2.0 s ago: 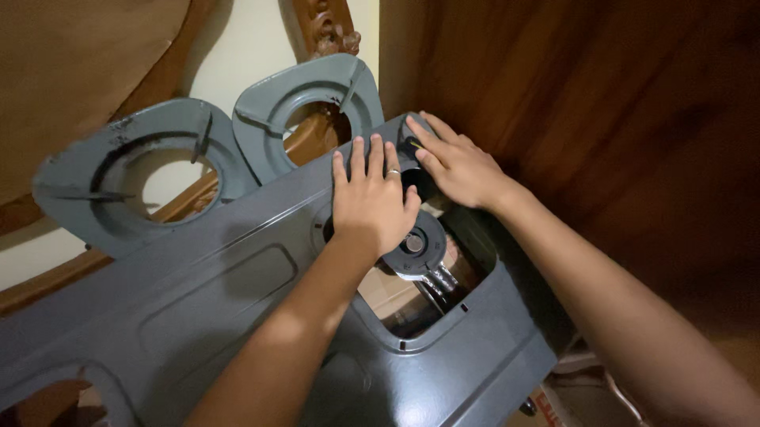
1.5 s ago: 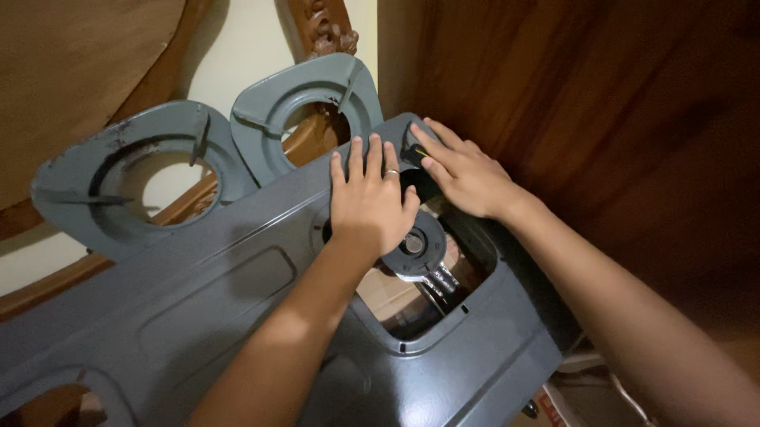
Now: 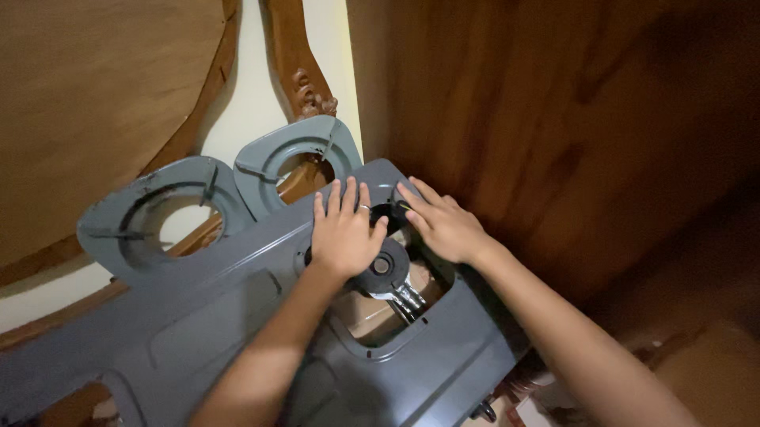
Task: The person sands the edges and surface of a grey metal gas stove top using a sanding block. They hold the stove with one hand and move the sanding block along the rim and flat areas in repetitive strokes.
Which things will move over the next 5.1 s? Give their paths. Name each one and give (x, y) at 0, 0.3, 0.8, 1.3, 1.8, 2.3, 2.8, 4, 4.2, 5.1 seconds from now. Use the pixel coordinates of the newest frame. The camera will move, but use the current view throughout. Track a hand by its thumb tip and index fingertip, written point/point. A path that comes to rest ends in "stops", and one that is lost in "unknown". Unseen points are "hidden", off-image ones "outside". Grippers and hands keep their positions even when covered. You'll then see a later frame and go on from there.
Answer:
black and yellow sanding block with grey sandpaper: (414, 210) (408, 195) (435, 228) (434, 227) (437, 232) (424, 215) (420, 210) (425, 218) (421, 217) (433, 226)
left hand: (383, 219)/(360, 184) (412, 241)/(388, 203) (417, 248)/(397, 208) (414, 247)/(398, 207) (413, 250)/(406, 206) (414, 250)/(395, 207) stops
right hand: (410, 216)/(401, 188) (405, 202)/(396, 175) (429, 230)/(418, 203) (429, 231)/(420, 203) (429, 237)/(422, 209) (418, 221)/(409, 195) (414, 213)/(403, 187) (421, 227)/(412, 195) (415, 228)/(405, 198) (432, 235)/(418, 205)

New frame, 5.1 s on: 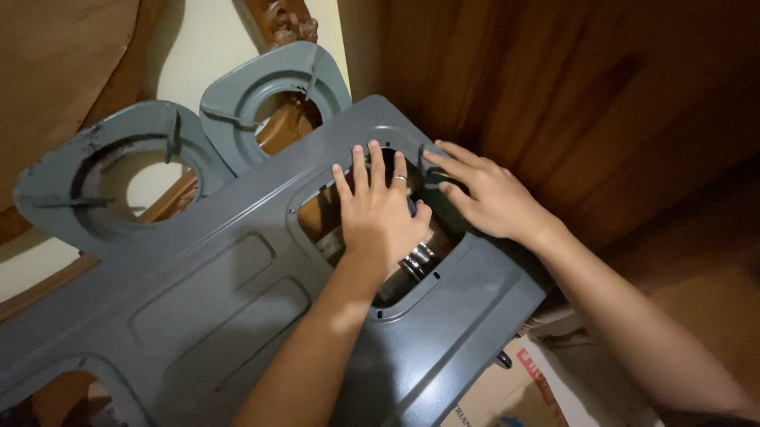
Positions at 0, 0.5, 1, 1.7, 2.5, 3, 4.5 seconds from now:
black and yellow sanding block with grey sandpaper: (446, 178) (429, 169) (430, 163) (433, 163) (435, 166) (399, 131) (389, 129)
left hand: (421, 206)/(395, 152) (421, 205)/(393, 153) (423, 205)/(391, 152) (421, 205)/(395, 155) (420, 206)/(385, 153) (420, 205)/(378, 152) (413, 195)/(372, 151)
right hand: (445, 189)/(427, 154) (425, 180)/(409, 145) (426, 176)/(413, 140) (425, 176)/(411, 141) (428, 178)/(414, 143) (393, 145)/(380, 109) (384, 138)/(372, 104)

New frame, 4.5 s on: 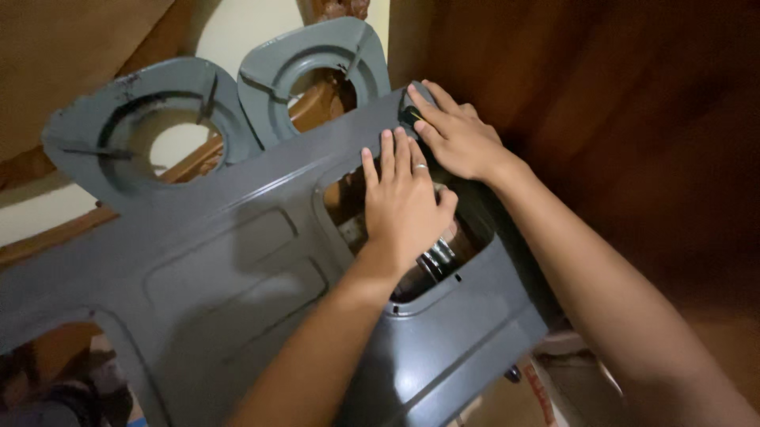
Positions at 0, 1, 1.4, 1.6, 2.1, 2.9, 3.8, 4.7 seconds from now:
black and yellow sanding block with grey sandpaper: (426, 119) (492, 195) (465, 170) (476, 186) (473, 177) (477, 194) (467, 170) (438, 135)
left hand: (444, 190)/(407, 139) (448, 196)/(417, 149) (445, 205)/(428, 156) (445, 209)/(435, 157) (444, 210)/(438, 157) (439, 207)/(436, 159) (442, 208)/(434, 156) (443, 205)/(414, 148)
right hand: (421, 127)/(413, 91) (480, 202)/(470, 163) (454, 178)/(445, 143) (468, 195)/(457, 158) (464, 188)/(456, 149) (471, 203)/(460, 165) (460, 182)/(451, 142) (434, 147)/(427, 110)

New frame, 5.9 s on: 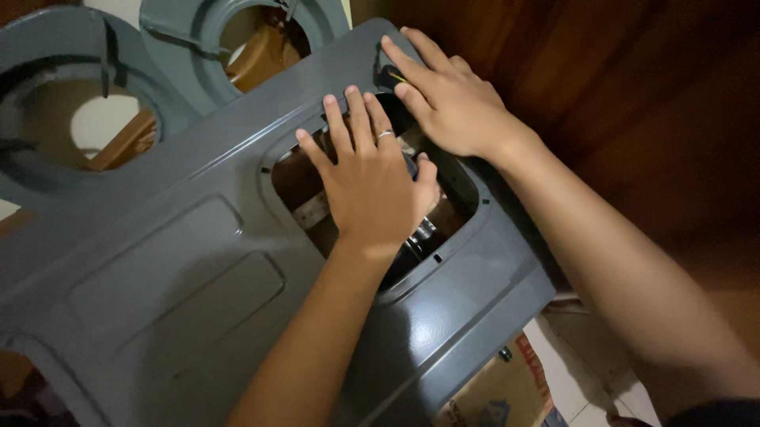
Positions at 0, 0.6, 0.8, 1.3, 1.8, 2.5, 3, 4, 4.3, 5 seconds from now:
black and yellow sanding block with grey sandpaper: (408, 76) (419, 90) (414, 79) (451, 124) (468, 142) (485, 173) (536, 224) (521, 229) (503, 196) (499, 194)
left hand: (422, 161)/(368, 98) (420, 157)/(368, 98) (420, 156)/(369, 98) (419, 155)/(368, 100) (421, 149)/(371, 102) (479, 229)/(455, 187) (482, 230)/(459, 189) (476, 237)/(459, 201) (474, 236)/(456, 198) (472, 230)/(457, 194)
right hand: (401, 91)/(387, 45) (411, 107)/(399, 61) (405, 94)/(393, 47) (439, 140)/(426, 92) (456, 156)/(443, 109) (475, 190)/(461, 143) (513, 235)/(515, 187) (509, 255)/(506, 206) (490, 220)/(492, 171) (482, 211)/(486, 163)

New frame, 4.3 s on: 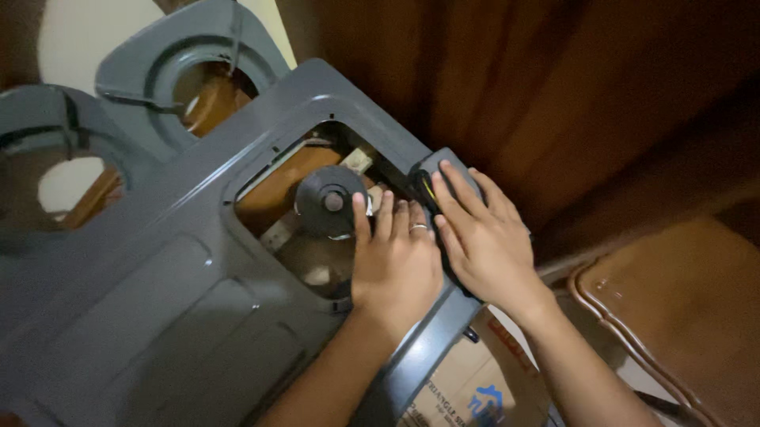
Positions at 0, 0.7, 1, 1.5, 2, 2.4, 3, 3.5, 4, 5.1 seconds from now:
black and yellow sanding block with grey sandpaper: (449, 197) (445, 196) (468, 223) (455, 201) (461, 211) (451, 209) (459, 207) (474, 222) (457, 208) (506, 239)
left hand: (430, 237)/(411, 204) (427, 232)/(410, 200) (430, 234)/(411, 199) (430, 234)/(413, 200) (430, 232)/(411, 202) (428, 233)/(408, 204) (430, 230)/(414, 185) stops
right hand: (441, 221)/(436, 176) (432, 214)/(429, 169) (458, 247)/(451, 201) (444, 215)/(441, 170) (449, 228)/(445, 182) (440, 233)/(434, 186) (449, 225)/(446, 179) (466, 243)/(460, 198) (447, 230)/(439, 185) (506, 250)/(504, 214)

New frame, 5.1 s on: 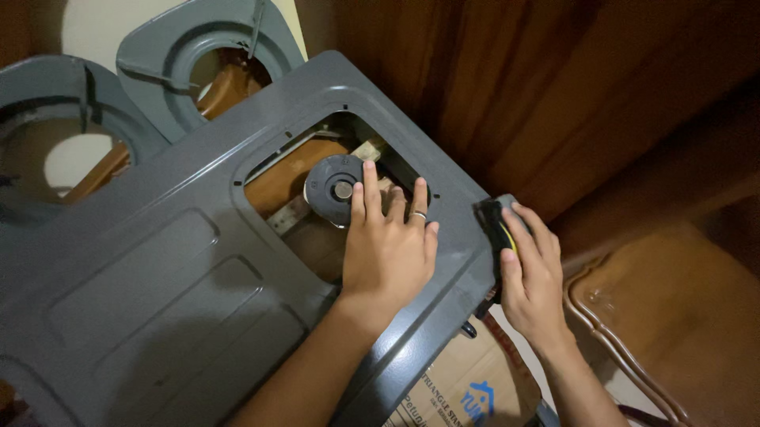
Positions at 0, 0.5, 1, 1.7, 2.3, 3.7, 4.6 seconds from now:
black and yellow sanding block with grey sandpaper: (507, 236) (472, 214) (461, 201) (489, 233) (486, 226) (469, 213) (460, 198)
right hand: (507, 247)/(507, 213) (464, 234)/(460, 194) (451, 218)/(449, 175) (482, 253)/(477, 210) (479, 249)/(475, 205) (459, 233)/(463, 188) (452, 210)/(454, 167)

